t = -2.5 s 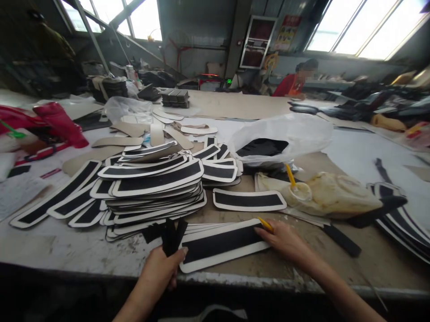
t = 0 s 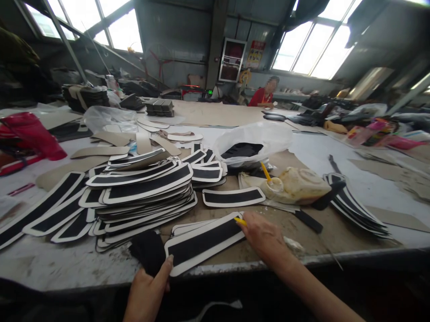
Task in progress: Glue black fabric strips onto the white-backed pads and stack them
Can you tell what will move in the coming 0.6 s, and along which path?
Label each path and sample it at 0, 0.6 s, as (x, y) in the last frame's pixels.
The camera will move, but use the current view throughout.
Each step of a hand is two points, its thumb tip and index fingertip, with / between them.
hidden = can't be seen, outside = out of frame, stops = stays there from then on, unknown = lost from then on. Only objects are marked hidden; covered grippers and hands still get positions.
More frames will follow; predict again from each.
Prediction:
yellow-handled glue brush: (245, 224) (224, 232)
right hand: (242, 224)/(243, 226) (217, 226)/(216, 230)

